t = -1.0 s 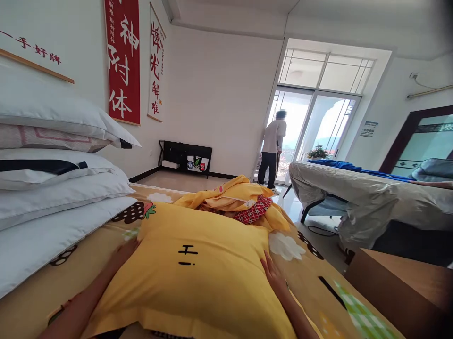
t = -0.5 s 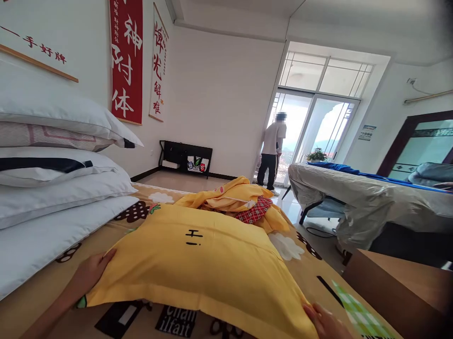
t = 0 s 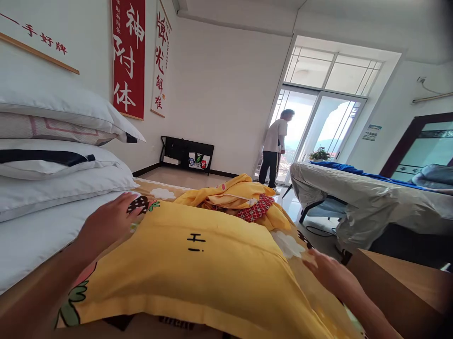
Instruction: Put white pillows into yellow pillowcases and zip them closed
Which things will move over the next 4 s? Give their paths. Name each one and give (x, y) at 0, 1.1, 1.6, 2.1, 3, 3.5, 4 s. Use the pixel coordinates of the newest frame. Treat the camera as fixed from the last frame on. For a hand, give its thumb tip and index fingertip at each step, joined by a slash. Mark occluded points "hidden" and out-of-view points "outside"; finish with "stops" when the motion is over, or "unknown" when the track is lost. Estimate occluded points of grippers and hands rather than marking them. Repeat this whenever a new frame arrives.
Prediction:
pillow in yellow rabbit pillowcase: (198, 264) (198, 264) (201, 267) (196, 268) (223, 264) (216, 270) (200, 287)
left hand: (145, 206)/(145, 195) (162, 236)/(169, 223) (86, 303)/(97, 283) (106, 318)/(136, 275) (81, 156)/(88, 150) (168, 184)/(169, 175) (174, 227)/(175, 220)
right hand: (304, 263)/(305, 261) (271, 272)/(270, 256) unknown

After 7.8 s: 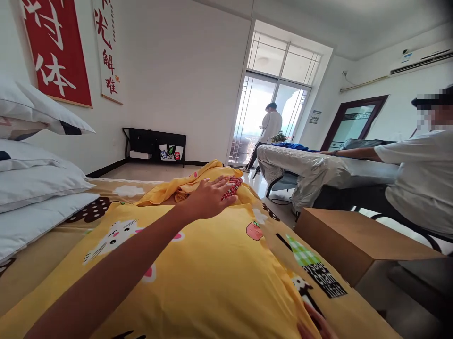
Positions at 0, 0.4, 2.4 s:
left hand: (234, 201)/(235, 189) (237, 249)/(237, 232) (233, 246)/(234, 231)

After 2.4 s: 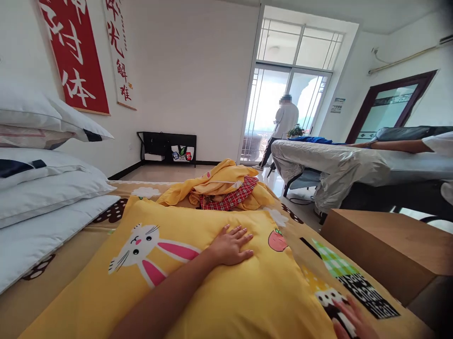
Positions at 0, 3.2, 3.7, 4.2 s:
left hand: (257, 251)/(255, 235) (201, 250)/(200, 250) (199, 252)/(199, 258) (202, 275)/(205, 271)

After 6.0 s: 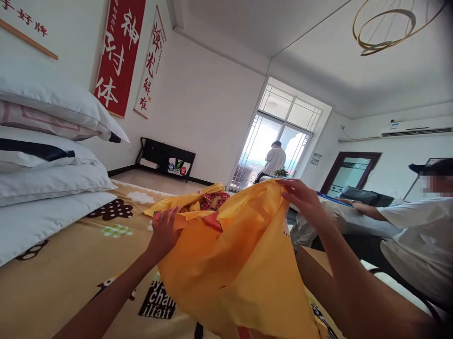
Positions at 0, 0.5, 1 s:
yellow carrot-print pillowcase: (234, 254) (196, 283) (197, 308)
left hand: (181, 229)/(180, 214) (156, 220)/(153, 226) unknown
right hand: (277, 195)/(271, 186) (234, 316)/(226, 276) (268, 249)/(269, 258)

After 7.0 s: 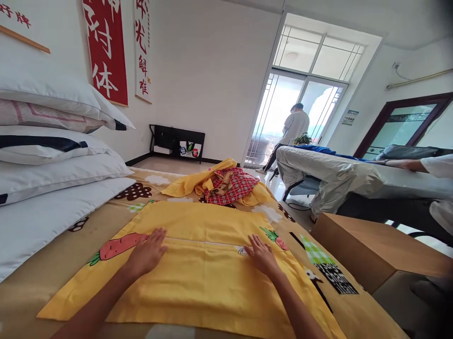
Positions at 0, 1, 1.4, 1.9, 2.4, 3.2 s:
left hand: (162, 246)/(165, 234) (207, 215)/(207, 211) (206, 215)/(207, 211) (205, 214)/(206, 210) (164, 209)/(164, 205) (184, 225)/(188, 217)
right hand: (243, 249)/(245, 239) (211, 203)/(208, 201) (213, 197)/(216, 193) (211, 200)/(212, 196) (258, 225)/(259, 220) (236, 243)/(230, 239)

